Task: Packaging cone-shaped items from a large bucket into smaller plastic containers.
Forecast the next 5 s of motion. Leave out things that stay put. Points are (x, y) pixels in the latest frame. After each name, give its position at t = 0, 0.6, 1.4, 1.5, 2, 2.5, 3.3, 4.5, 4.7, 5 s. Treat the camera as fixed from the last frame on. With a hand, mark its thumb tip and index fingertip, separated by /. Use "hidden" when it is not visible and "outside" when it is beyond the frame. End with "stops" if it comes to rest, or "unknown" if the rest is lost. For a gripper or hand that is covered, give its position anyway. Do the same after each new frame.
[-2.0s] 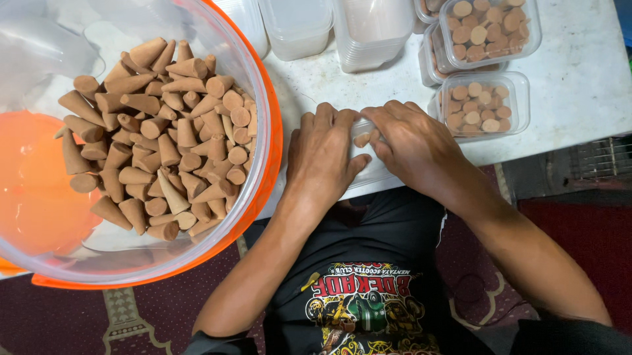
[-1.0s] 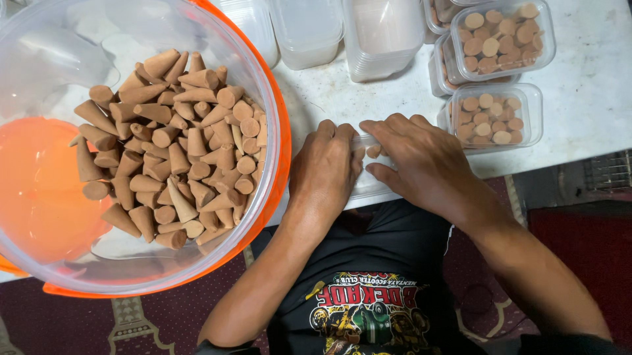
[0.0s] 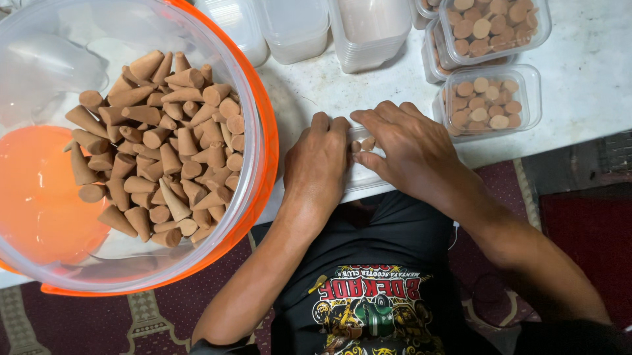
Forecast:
pale tan incense cone: (174, 200) (174, 200) (174, 200) (174, 200) (174, 200) hidden hidden (400, 150) (392, 158) (391, 149)
brown incense cone: (368, 144) (381, 139) (377, 141) (376, 142) stops
left hand: (351, 151)/(343, 136) (348, 162)/(347, 133) (348, 159)/(349, 133) (349, 160)/(348, 132) (371, 193)/(338, 127) (35, 279)/(52, 214) (38, 141)/(58, 136) (375, 160)/(384, 145) (362, 153)/(369, 125) (368, 149)/(364, 128)
right hand: (364, 153)/(358, 119) (382, 146)/(367, 123) (384, 144)/(372, 124) (381, 142)/(371, 124) (395, 137)/(391, 96) (189, 145)/(198, 140) (199, 164)/(198, 176) (418, 148)/(412, 147) (403, 155)/(411, 156) (398, 154)/(408, 154)

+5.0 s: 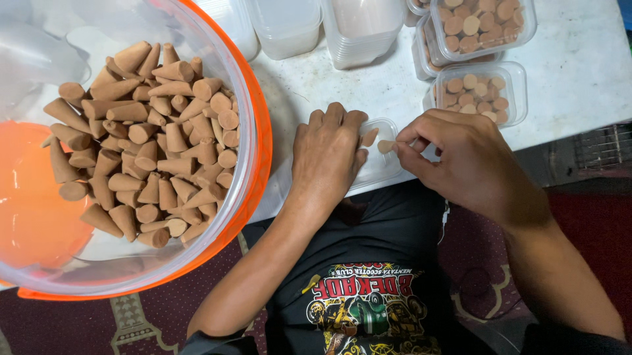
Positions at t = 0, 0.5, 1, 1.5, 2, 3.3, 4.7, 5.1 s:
pale tan incense cone: (386, 146) (373, 143) (372, 146) (370, 152) (373, 147) (370, 151) stops
left hand: (362, 147)/(358, 125) (357, 148)/(347, 138) (362, 134)/(349, 138) (353, 160)/(345, 134) (364, 150)/(355, 130) (31, 145)/(63, 138) outside outside
right hand: (393, 151)/(403, 150) (384, 150)/(386, 151) (379, 143)/(380, 138) (376, 155)/(379, 139) (384, 152)/(381, 137) (176, 162)/(204, 170) (72, 183)/(55, 194) (77, 197)/(86, 198)

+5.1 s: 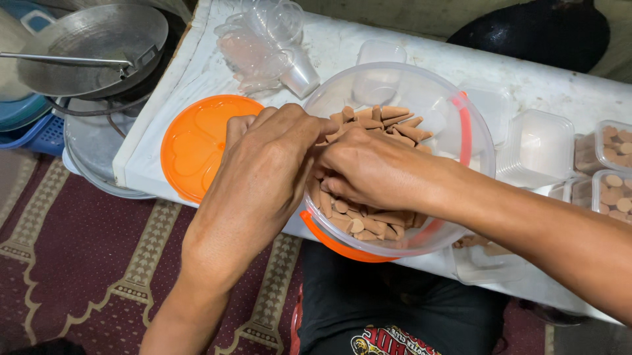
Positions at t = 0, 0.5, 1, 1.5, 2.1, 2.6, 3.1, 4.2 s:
small clear plastic container: (491, 258) (491, 258) (491, 258) (491, 256) (477, 261) (484, 257) (480, 248) (467, 249)
brown incense cone: hidden (446, 197) (556, 246) (525, 254) (498, 261) stops
left hand: (321, 150)/(338, 131) (413, 190)/(422, 174) (576, 278)/(594, 270) (496, 244)/(530, 226) (485, 242)/(516, 225) (500, 252)/(513, 227) (497, 282)/(502, 232) (461, 228)/(468, 222)
right hand: (334, 176)/(339, 180) (479, 205)/(445, 191) (561, 261)/(553, 233) (525, 265)/(523, 260) (509, 263)/(510, 260) (513, 264)/(505, 252) (522, 259)/(521, 251) (510, 254)/(505, 238)

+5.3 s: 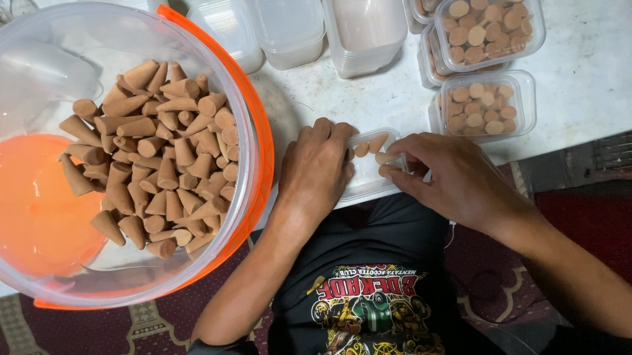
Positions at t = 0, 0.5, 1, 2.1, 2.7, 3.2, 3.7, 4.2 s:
left hand: (343, 166)/(347, 140) (347, 156)/(340, 113) (350, 215)/(332, 158) (107, 176)/(127, 172) (121, 154)/(99, 79) outside (12, 232)/(40, 245) (125, 232)/(126, 234)
right hand: (389, 175)/(390, 161) (400, 166)/(398, 153) (409, 156)/(408, 157) (198, 169)/(206, 160) (205, 164)/(205, 170) (177, 192)/(181, 191) (191, 189)/(206, 195) (193, 207)/(203, 174)

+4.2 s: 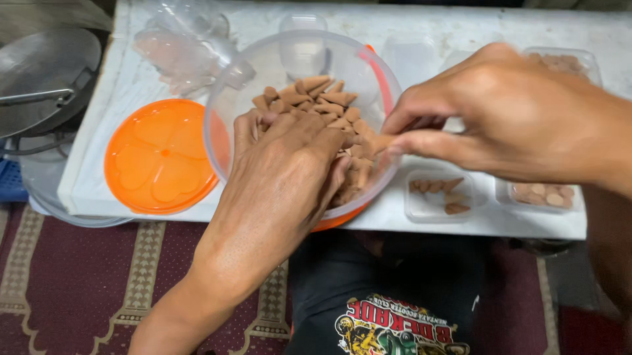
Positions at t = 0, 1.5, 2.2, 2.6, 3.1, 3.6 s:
left hand: (342, 158)/(333, 163) (426, 221)/(430, 162) (432, 241)/(435, 174) (395, 249)/(407, 199) (257, 115)/(268, 118) (256, 119)/(265, 122)
right hand: (393, 155)/(392, 141) (425, 196)/(434, 202) (446, 197)/(452, 197) (429, 140)/(428, 137) (306, 123)/(305, 123) (310, 131)/(315, 131)

